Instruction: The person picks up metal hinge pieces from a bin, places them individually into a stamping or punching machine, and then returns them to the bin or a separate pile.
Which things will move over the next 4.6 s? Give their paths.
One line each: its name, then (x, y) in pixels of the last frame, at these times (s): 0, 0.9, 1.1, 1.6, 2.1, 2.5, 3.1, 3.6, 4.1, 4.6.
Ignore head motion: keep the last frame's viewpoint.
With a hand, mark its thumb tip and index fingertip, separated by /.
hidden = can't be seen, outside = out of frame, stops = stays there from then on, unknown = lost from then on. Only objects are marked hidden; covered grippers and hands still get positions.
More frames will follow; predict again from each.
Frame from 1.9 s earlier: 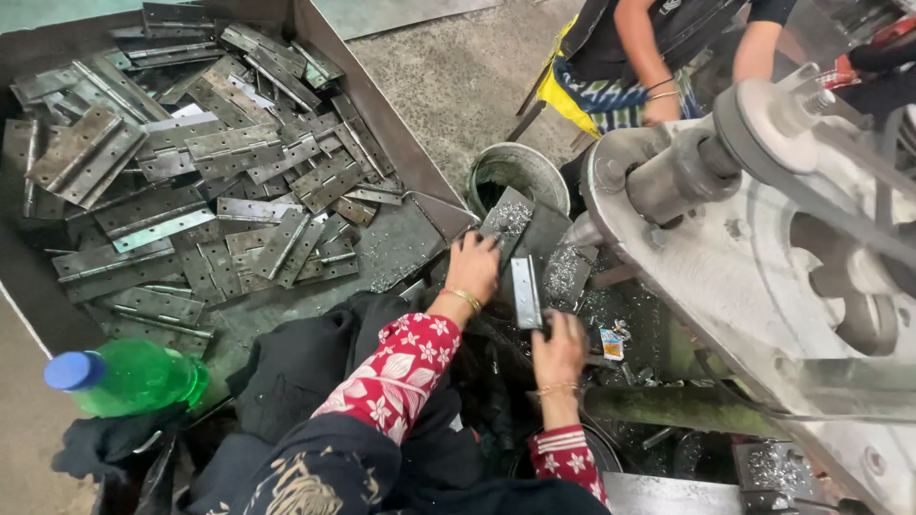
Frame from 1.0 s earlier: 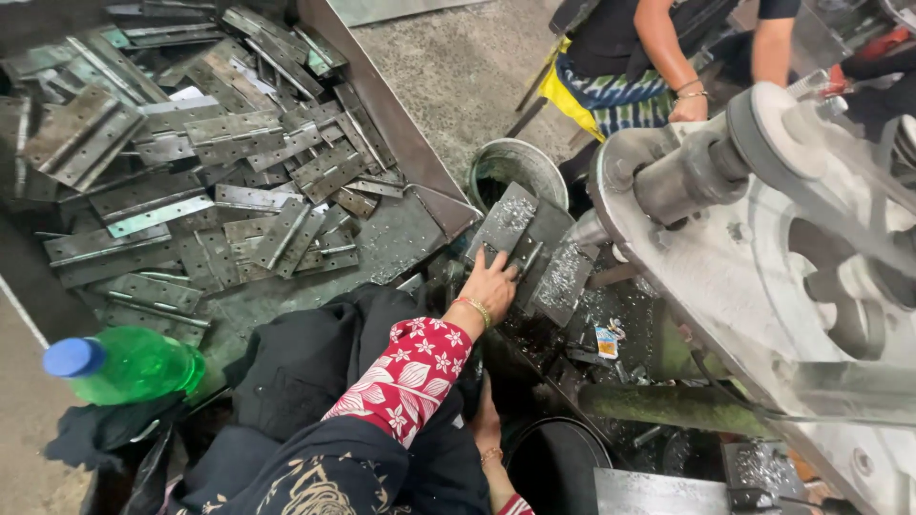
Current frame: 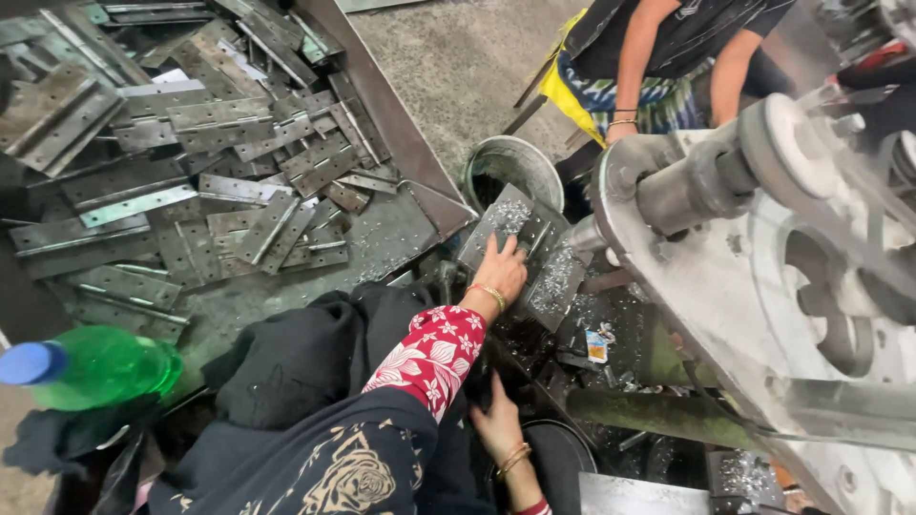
steel hinge: (275, 230) (275, 230) (275, 230) (275, 230) (276, 217) (398, 217) (528, 251) (531, 241) (534, 235) (534, 234)
cloth-wrapped machine lever: (481, 383) hidden hidden (476, 374) (477, 375) (468, 376) (471, 381) (474, 380) (461, 381) (479, 376)
left hand: (517, 277)/(516, 271) (523, 274)/(519, 258) (524, 273)/(523, 261) (316, 231)/(315, 224) (270, 231)/(259, 204) (383, 223)/(377, 185) (493, 327)/(487, 297) (491, 305)/(493, 289) (495, 300)/(497, 288) (508, 286)/(505, 276)
right hand: (476, 406)/(498, 368) (450, 410)/(480, 373) (451, 410)/(481, 373) (468, 392)/(492, 361) (470, 389)/(492, 358) (463, 391)/(487, 356) (467, 400)/(491, 361) (470, 399)/(494, 361) (448, 400)/(478, 363) (476, 394)/(498, 357)

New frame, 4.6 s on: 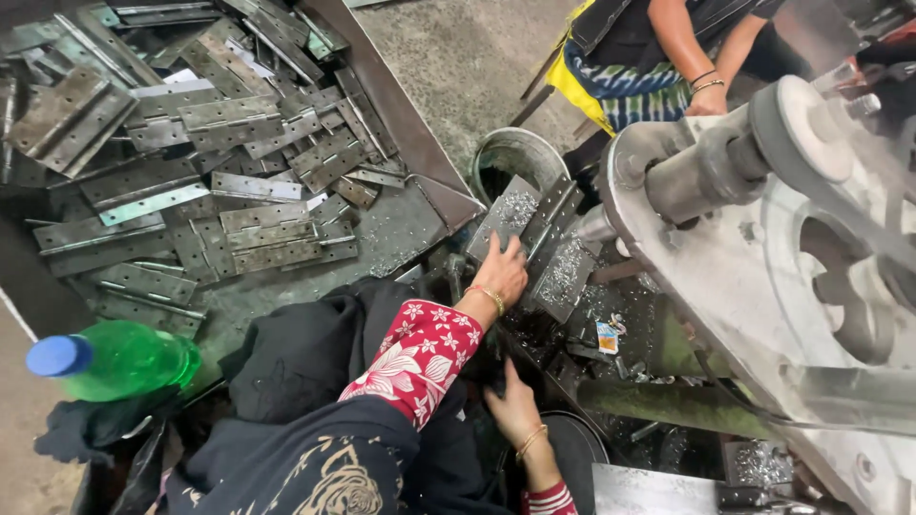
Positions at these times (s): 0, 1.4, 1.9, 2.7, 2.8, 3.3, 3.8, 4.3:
steel hinge: (545, 229) (534, 240) (531, 239) (544, 236) (550, 233) (549, 222) (546, 224) (515, 269)
cloth-wrapped machine lever: (491, 372) (491, 365) (473, 373) (474, 378) (482, 380) (475, 383) (490, 369) (473, 376)
left hand: (519, 282)/(516, 272) (519, 284)/(516, 271) (509, 291)/(507, 277) (521, 276)/(519, 262) (525, 279)/(523, 264) (532, 259)/(526, 249) (526, 268)/(522, 257) (488, 315)/(491, 301)
right hand: (488, 390)/(510, 353) (489, 389)/(509, 354) (459, 390)/(486, 357) (466, 399)/(491, 364) (470, 394)/(495, 358) (462, 398)/(491, 364) (482, 388)/(507, 356) (474, 394)/(497, 358)

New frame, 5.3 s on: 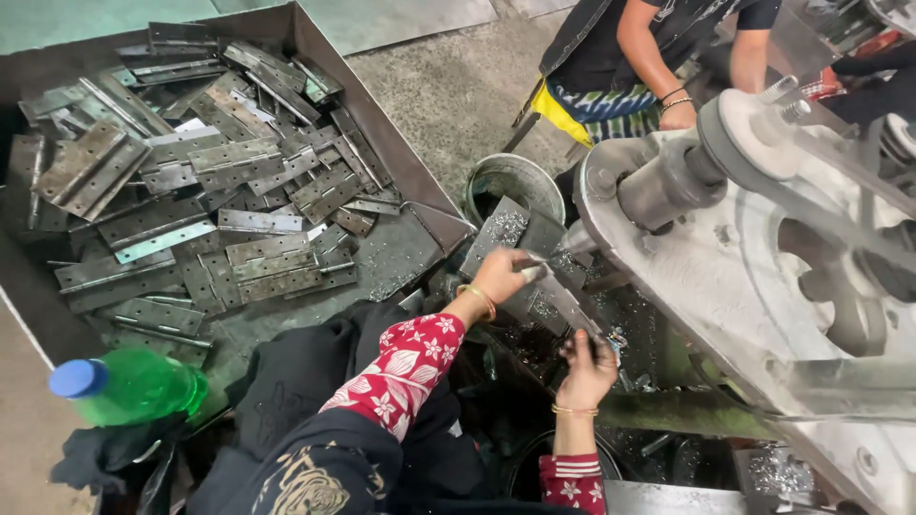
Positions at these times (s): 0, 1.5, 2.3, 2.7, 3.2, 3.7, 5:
steel hinge: (564, 300) (527, 261) (541, 252) (539, 249) (547, 237) (536, 238) (536, 238)
steel hinge: (269, 253) (269, 253) (269, 253) (269, 253) (269, 253) (269, 253) (381, 233)
cloth-wrapped machine lever: hidden (490, 389) (479, 405) (489, 395) (493, 396) (489, 384) (478, 383)
left hand: (539, 273)/(538, 260) (511, 298)/(509, 287) (522, 280)/(529, 265) (524, 299)/(521, 278) (528, 288)/(523, 275) (479, 249)/(473, 234) (372, 242)/(368, 214)
right hand: (579, 333)/(582, 331) (486, 408)/(510, 371) (469, 417)/(494, 381) (478, 415)/(505, 378) (485, 417)/(507, 376) (479, 402)/(502, 368) (476, 400)/(498, 365)

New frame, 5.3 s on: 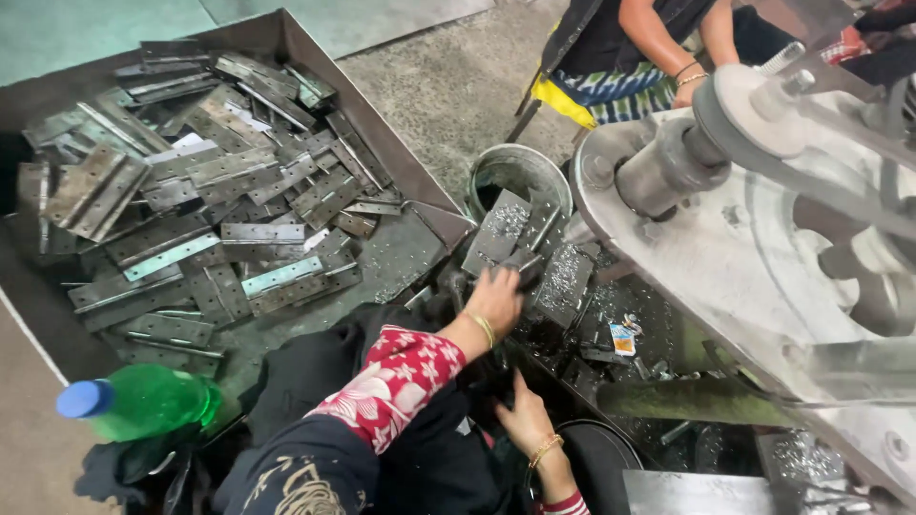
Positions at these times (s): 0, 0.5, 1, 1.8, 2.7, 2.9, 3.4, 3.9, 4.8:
steel hinge: (515, 272) (527, 249) (530, 238) (528, 247) (526, 246) (531, 243) (532, 238) (537, 226) (516, 272)
left hand: (511, 312)/(512, 293) (489, 332)/(499, 307) (502, 305)/(504, 292) (519, 288)/(513, 278) (518, 289)/(512, 279) (521, 287)/(516, 277) (519, 285)/(515, 274) (526, 265)/(523, 251) (498, 325)/(496, 313)
right hand: (495, 403)/(517, 363) (493, 407)/(514, 363) (487, 408)/(510, 366) (482, 412)/(505, 373) (468, 410)/(493, 372) (490, 407)/(515, 369) (470, 411)/(496, 377) (481, 409)/(506, 372) (492, 403)/(512, 366)

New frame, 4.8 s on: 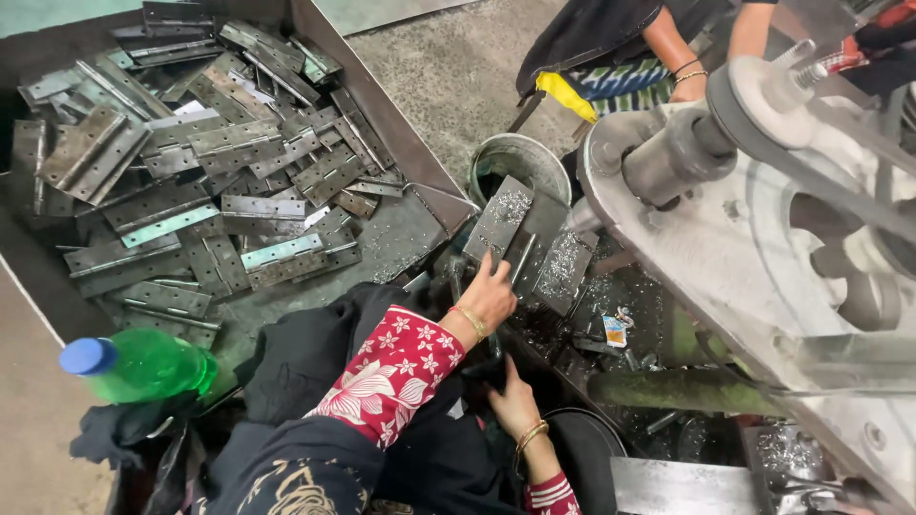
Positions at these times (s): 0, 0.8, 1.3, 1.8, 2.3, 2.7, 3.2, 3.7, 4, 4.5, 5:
steel hinge: (522, 259) (539, 311) (525, 273) (527, 256) (527, 257) (534, 245) (534, 237) (543, 228) (545, 226) stops
left hand: (500, 311)/(499, 299) (529, 305)/(532, 294) (502, 271)/(510, 254) (506, 295)/(508, 282) (504, 298)/(505, 284) (515, 283)/(514, 275) (521, 275)/(517, 267) (527, 267)/(524, 260) (526, 265)/(524, 259) (527, 267)/(526, 262) (533, 273)/(529, 263)
right hand: (488, 387)/(510, 354) (535, 344)/(559, 321) (526, 319)/(536, 301) (488, 393)/(514, 354) (485, 399)/(510, 362) (471, 391)/(499, 363) (487, 398)/(509, 359) (499, 388)/(519, 355) (482, 396)/(506, 364) (497, 394)/(517, 361) (488, 389)/(511, 356)

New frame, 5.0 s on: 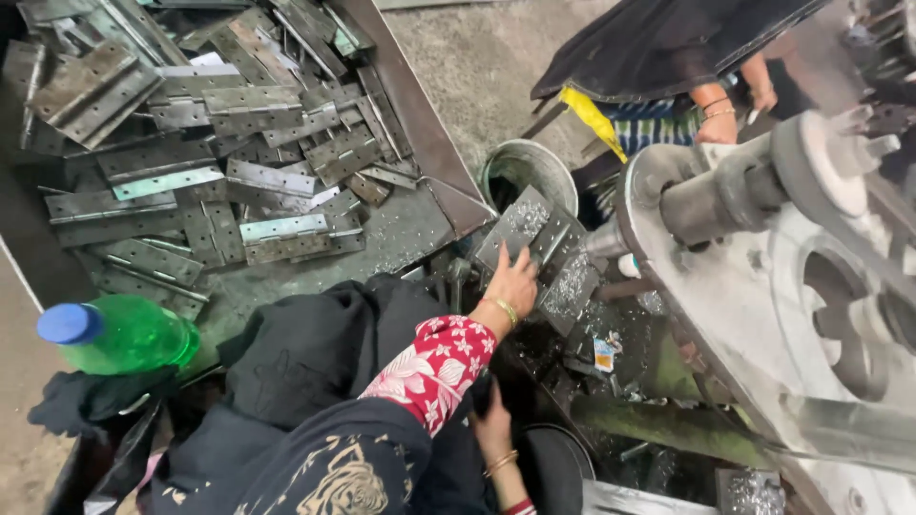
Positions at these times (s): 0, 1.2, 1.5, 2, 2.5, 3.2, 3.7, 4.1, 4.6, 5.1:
steel hinge: (285, 237) (285, 237) (285, 237) (283, 240) (318, 222) (545, 260) (545, 245) stops
cloth-wrapped machine lever: (481, 392) (471, 399) (479, 388) (485, 386) (472, 380) (470, 388) (468, 388) (461, 392) (459, 393) (451, 395)
left hand: (531, 293)/(526, 281) (533, 280)/(531, 269) (511, 254)/(515, 230) (284, 254)/(282, 237) (303, 251)/(297, 222) (505, 333)/(499, 323) (499, 311)/(500, 303) (500, 310)/(502, 299) (503, 312)/(501, 301) (495, 312)/(493, 305)
right hand: (466, 402)/(493, 371) (457, 411)/(486, 382) (466, 402)/(491, 372) (474, 398)/(497, 370) (466, 394)/(491, 366) (463, 407)/(489, 375) (462, 410)/(488, 375) (448, 410)/(479, 377) (444, 412)/(474, 380) (435, 411)/(470, 380)

